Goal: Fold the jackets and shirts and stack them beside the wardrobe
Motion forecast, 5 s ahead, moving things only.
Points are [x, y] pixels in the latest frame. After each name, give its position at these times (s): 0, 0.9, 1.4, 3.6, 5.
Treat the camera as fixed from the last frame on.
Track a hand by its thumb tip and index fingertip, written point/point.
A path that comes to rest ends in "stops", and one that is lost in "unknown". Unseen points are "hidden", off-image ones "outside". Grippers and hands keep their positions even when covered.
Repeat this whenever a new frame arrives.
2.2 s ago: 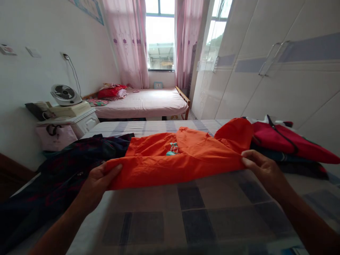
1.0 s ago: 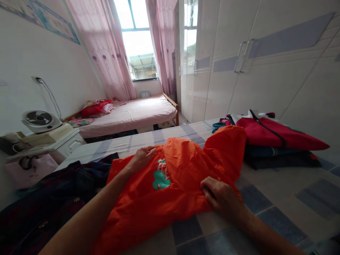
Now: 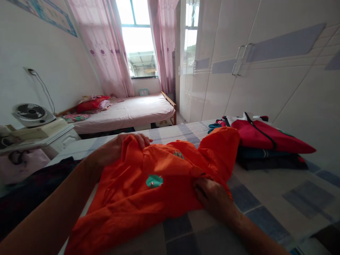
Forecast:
left hand: [140, 147]/[143, 149] [113, 199]/[122, 196] [123, 156]/[124, 149] [140, 186]/[138, 168] [129, 162]/[130, 167]
right hand: [198, 188]/[195, 190] [194, 198]/[188, 200] [183, 139]/[184, 138] unknown

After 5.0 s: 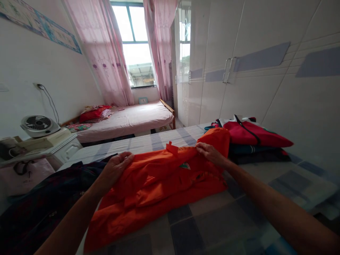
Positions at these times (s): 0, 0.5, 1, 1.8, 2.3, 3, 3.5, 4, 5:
orange hooded jacket: [162, 181] [164, 182] [166, 180] [163, 183] [168, 183] [163, 186] [161, 185] [145, 187] [142, 192]
left hand: [137, 158]/[137, 164] [121, 176]/[126, 166] [154, 188]/[156, 176] [136, 185]/[139, 176] [160, 195]/[160, 179] [182, 195]/[180, 177] [180, 192]/[180, 181] [170, 197]/[178, 183] [117, 192]/[118, 185]
right hand: [196, 150]/[194, 152] [189, 147]/[189, 150] [182, 152]/[181, 151] [181, 165]/[179, 156] [223, 139]/[222, 137] [206, 178]/[200, 180] [204, 166]/[201, 166] [148, 166]/[151, 163] [161, 165]/[167, 169]

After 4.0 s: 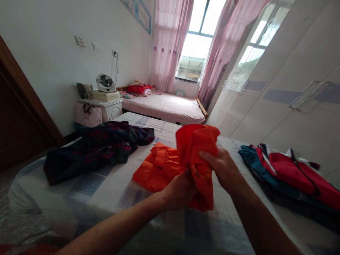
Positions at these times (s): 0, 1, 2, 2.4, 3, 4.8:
orange hooded jacket: [183, 164] [171, 168] [172, 167] [176, 168] [180, 167] [308, 168]
left hand: [201, 185]/[209, 178] [155, 157]/[155, 152] [173, 159]/[171, 149] [173, 159]/[171, 149] [172, 157]/[171, 149] [162, 151]/[163, 152]
right hand: [199, 150]/[197, 149] [194, 156]/[195, 162] unknown

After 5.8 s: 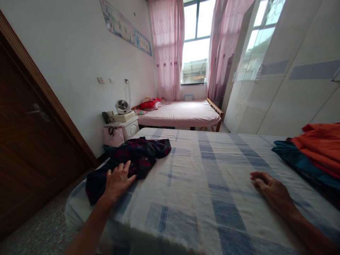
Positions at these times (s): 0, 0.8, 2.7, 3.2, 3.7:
dark patterned button-up jacket: [129, 161] [268, 208] [190, 166] [198, 164] [209, 210]
left hand: [135, 173]/[131, 163] [249, 171]/[254, 169] [150, 148]/[147, 145] [159, 167]/[163, 161] [136, 192]/[142, 182]

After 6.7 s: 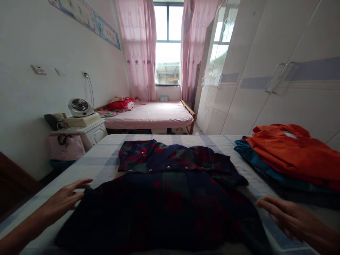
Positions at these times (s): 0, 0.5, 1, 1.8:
dark patterned button-up jacket: [167, 198] [168, 190] [171, 185] [177, 180]
left hand: [89, 190]/[92, 182] [133, 155]/[129, 158] [123, 152]/[121, 154] [137, 142]/[139, 148]

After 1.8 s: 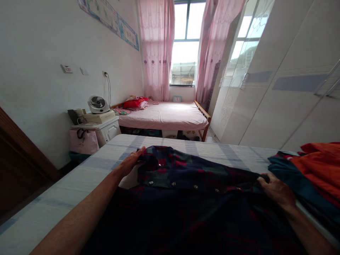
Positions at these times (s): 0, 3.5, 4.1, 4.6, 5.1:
dark patterned button-up jacket: [191, 202] [185, 166] [191, 188] [191, 213] [193, 214]
left hand: [147, 149]/[149, 155] [92, 166]/[94, 161] [92, 199]/[97, 184] [95, 216]/[102, 194] [95, 211]/[104, 193]
right hand: [259, 177]/[259, 176] [328, 194]/[313, 191] [332, 237]/[311, 216] outside outside

